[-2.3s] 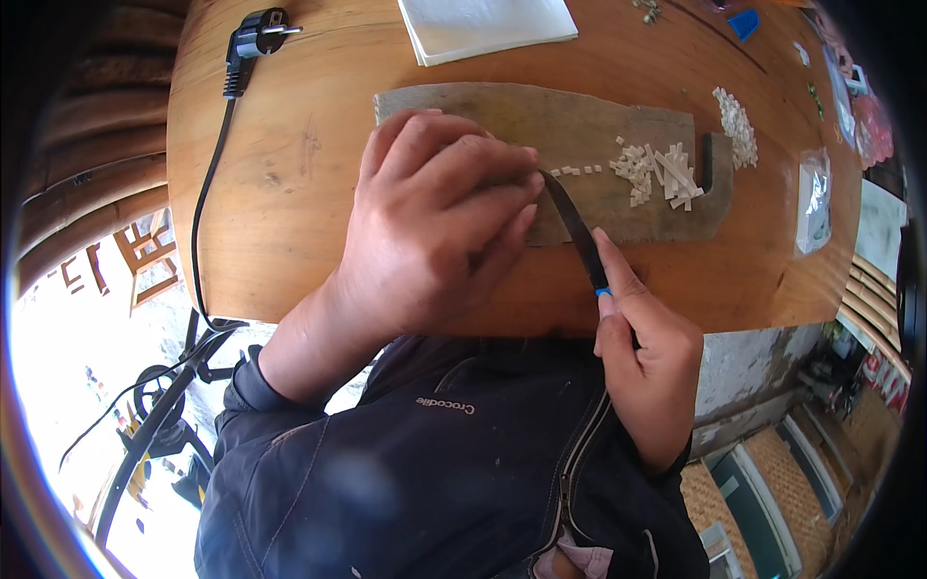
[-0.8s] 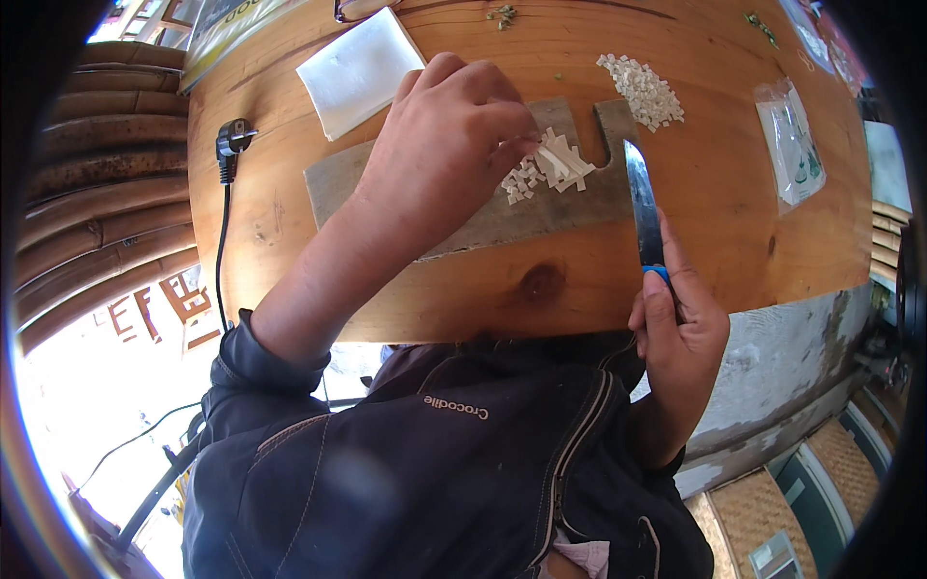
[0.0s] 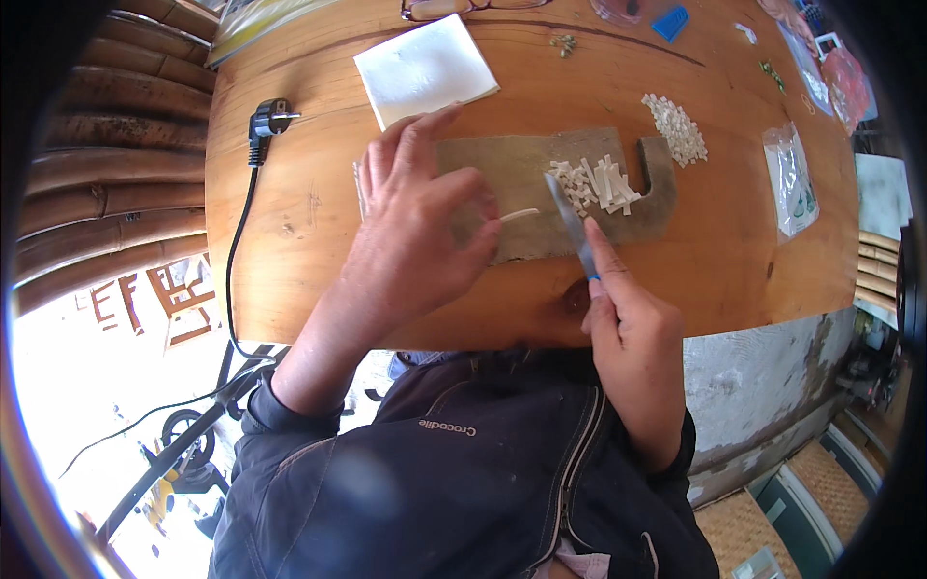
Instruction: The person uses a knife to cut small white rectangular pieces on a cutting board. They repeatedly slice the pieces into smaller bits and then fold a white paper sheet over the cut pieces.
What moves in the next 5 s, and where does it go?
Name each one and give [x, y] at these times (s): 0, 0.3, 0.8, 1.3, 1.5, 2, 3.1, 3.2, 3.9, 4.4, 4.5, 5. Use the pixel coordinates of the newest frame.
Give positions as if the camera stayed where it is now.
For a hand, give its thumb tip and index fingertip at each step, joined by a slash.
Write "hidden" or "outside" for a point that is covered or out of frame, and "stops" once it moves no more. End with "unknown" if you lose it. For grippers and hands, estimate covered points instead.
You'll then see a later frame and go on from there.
knife with blue and black handle: [582, 246] [592, 251] [588, 254] [589, 258] [588, 258] [589, 254] [582, 258] [581, 259] [577, 265] [582, 264] [582, 266] [571, 267]
thin white strip: [517, 214] [524, 211] [535, 207] [539, 211] [537, 208] [535, 211] [534, 209] [533, 209] [529, 210] stops
left hand: [480, 220]/[476, 207] [493, 217]/[484, 198] [501, 236]/[516, 219] [507, 254]/[529, 225] [508, 247]/[519, 225] [504, 254]/[532, 222] [497, 249]/[526, 216] [496, 248]/[524, 215] [496, 236]/[517, 216] [503, 226]/[504, 223] stops
right hand: [600, 290]/[589, 223] [610, 300]/[602, 233] [618, 312]/[600, 243] [618, 328]/[599, 245] [622, 329]/[598, 247] [623, 322]/[596, 238] [619, 325]/[589, 250] [619, 323]/[589, 251] [604, 327]/[583, 249] [609, 319]/[589, 248] [606, 326]/[589, 249] [595, 333]/[576, 248]

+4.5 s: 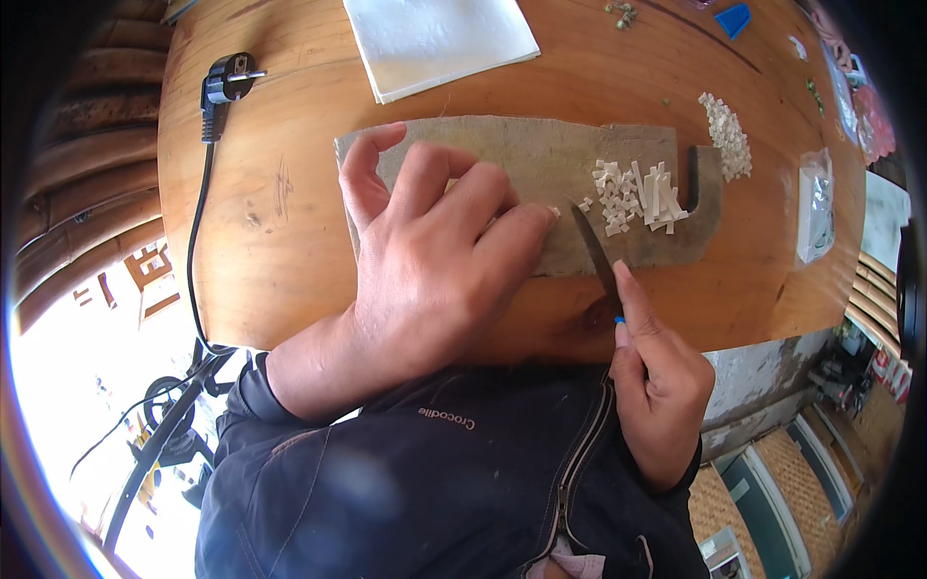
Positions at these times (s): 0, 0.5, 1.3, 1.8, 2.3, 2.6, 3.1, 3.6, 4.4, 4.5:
knife with blue and black handle: [605, 276] [593, 277] [588, 281] [582, 275] [577, 281] [576, 280] [554, 286] [665, 265] [692, 274] [689, 277]
thin white strip: [553, 211] [549, 212] [542, 212] [535, 215] [530, 214] [527, 214] [522, 213] hidden hidden hidden
left hand: [522, 224]/[525, 223] [521, 227]/[523, 222] [519, 222]/[513, 215] [509, 223]/[507, 216] [506, 222]/[501, 208] [505, 219]/[501, 208] [471, 171]/[482, 157] [531, 189]/[552, 173] [594, 158]/[592, 133] [591, 154]/[587, 131]
right hand: [621, 343]/[618, 263] [608, 349]/[605, 262] [604, 350]/[601, 265] [604, 342]/[596, 260] [599, 335]/[589, 264] [599, 334]/[583, 261] [579, 351]/[573, 266] [666, 314]/[676, 250] [691, 315]/[701, 257] [688, 318]/[697, 257]

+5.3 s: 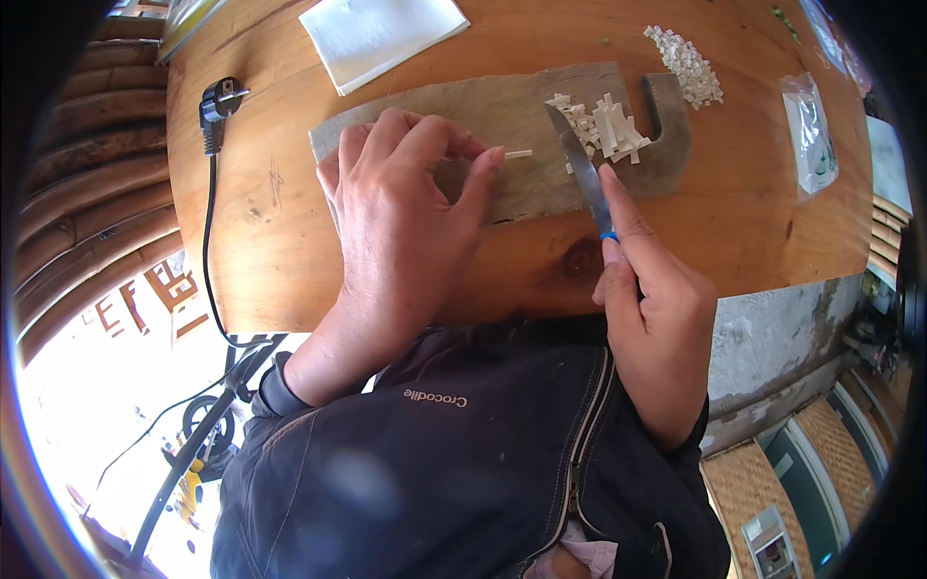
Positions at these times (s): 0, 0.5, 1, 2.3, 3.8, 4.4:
knife with blue and black handle: [594, 197] [577, 209] [566, 199] [560, 214] [565, 224] [568, 205]
left hand: [484, 162]/[464, 153] [510, 171]/[502, 154] [498, 183]/[501, 162] [478, 212]/[501, 171] [472, 215]/[494, 175] [454, 211]/[471, 176]
right hand: [613, 257]/[605, 170] [608, 269]/[582, 188] [608, 271]/[571, 187] [589, 279]/[562, 194] [598, 274]/[573, 204] [595, 260]/[573, 187]

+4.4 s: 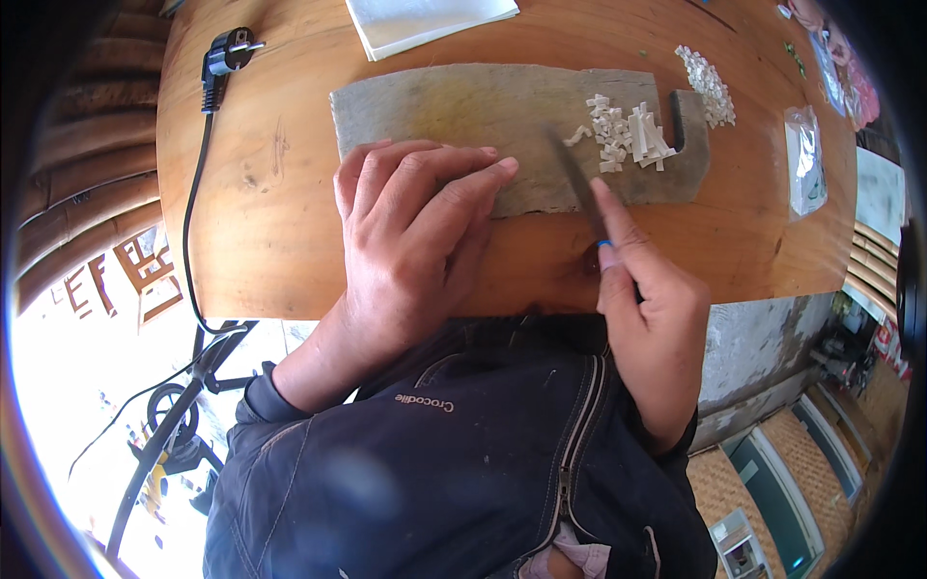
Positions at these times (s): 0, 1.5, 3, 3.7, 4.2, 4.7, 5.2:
knife with blue and black handle: [589, 204] [684, 214] [629, 220] [606, 223] [604, 222] [606, 230] [599, 225]
thin white strip: hidden hidden [541, 149] [563, 169] [561, 170] [556, 171] [547, 173]
left hand: [475, 199]/[503, 164] [599, 107]/[599, 92] [527, 152]/[527, 140] [530, 210]/[558, 176] [523, 218]/[547, 177] [514, 219]/[546, 178] [505, 214]/[543, 182]
right hand: [610, 260]/[599, 187] [687, 257]/[692, 199] [636, 267]/[638, 203] [628, 275]/[620, 207] [625, 275]/[611, 206] [630, 284]/[619, 213] [629, 282]/[612, 212]

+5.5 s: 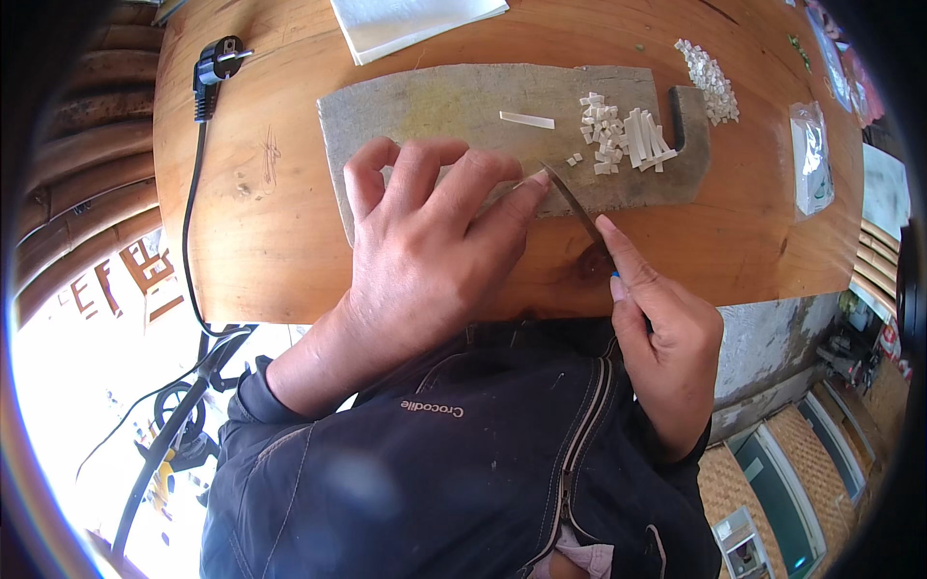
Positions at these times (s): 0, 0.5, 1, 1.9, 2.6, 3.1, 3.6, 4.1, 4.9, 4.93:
knife with blue and black handle: [595, 234] [594, 231] [587, 232] [580, 236] [575, 240] [551, 250] [626, 215] [601, 227] [581, 210] [581, 210]
thin white strip: [539, 175] [535, 178] [532, 178] [522, 184] [518, 185] [513, 186] hidden hidden hidden hidden
thin white strip: [527, 119] [527, 119] [527, 119] [527, 119] [527, 119] [527, 119] [530, 120] [530, 173] [533, 163] [531, 164]
left hand: [501, 217]/[535, 184] [500, 213]/[527, 186] [500, 211]/[526, 185] [491, 220]/[512, 192] [488, 220]/[509, 192] [471, 197]/[493, 168] [514, 130]/[525, 105] [510, 177]/[510, 160] [495, 208]/[519, 174] [492, 212]/[521, 176]
right hand: [622, 291]/[607, 218] [622, 286]/[605, 213] [616, 286]/[597, 218] [604, 297]/[589, 219] [600, 301]/[579, 224] [591, 299]/[569, 233] [637, 267]/[633, 201] [621, 284]/[611, 209] [607, 272]/[588, 198] [606, 273]/[589, 197]

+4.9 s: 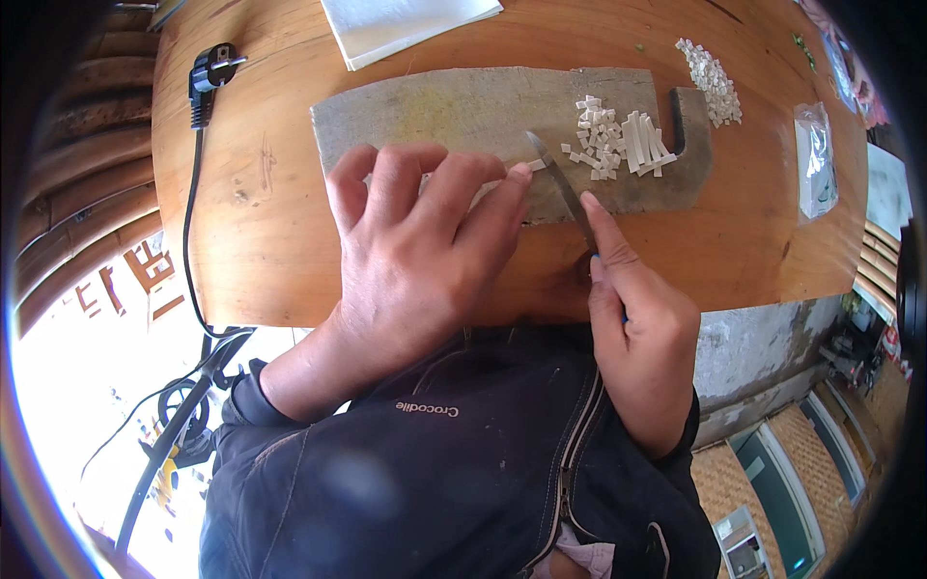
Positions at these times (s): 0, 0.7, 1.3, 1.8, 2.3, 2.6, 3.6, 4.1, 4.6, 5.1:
knife with blue and black handle: [578, 214] [577, 219] [580, 227] [576, 224] [574, 230] [573, 232] [552, 229] [693, 211] [702, 226] [580, 226]
thin white strip: hidden hidden hidden hidden hidden hidden hidden hidden [638, 129] [500, 147]
right hand: [603, 277]/[585, 202] [605, 279]/[585, 206] [604, 287]/[590, 207] [605, 281]/[581, 207] [603, 288]/[576, 214] [594, 288]/[579, 208] [582, 287]/[561, 207] [692, 253]/[698, 194] [700, 269]/[705, 215] [598, 295]/[591, 211]

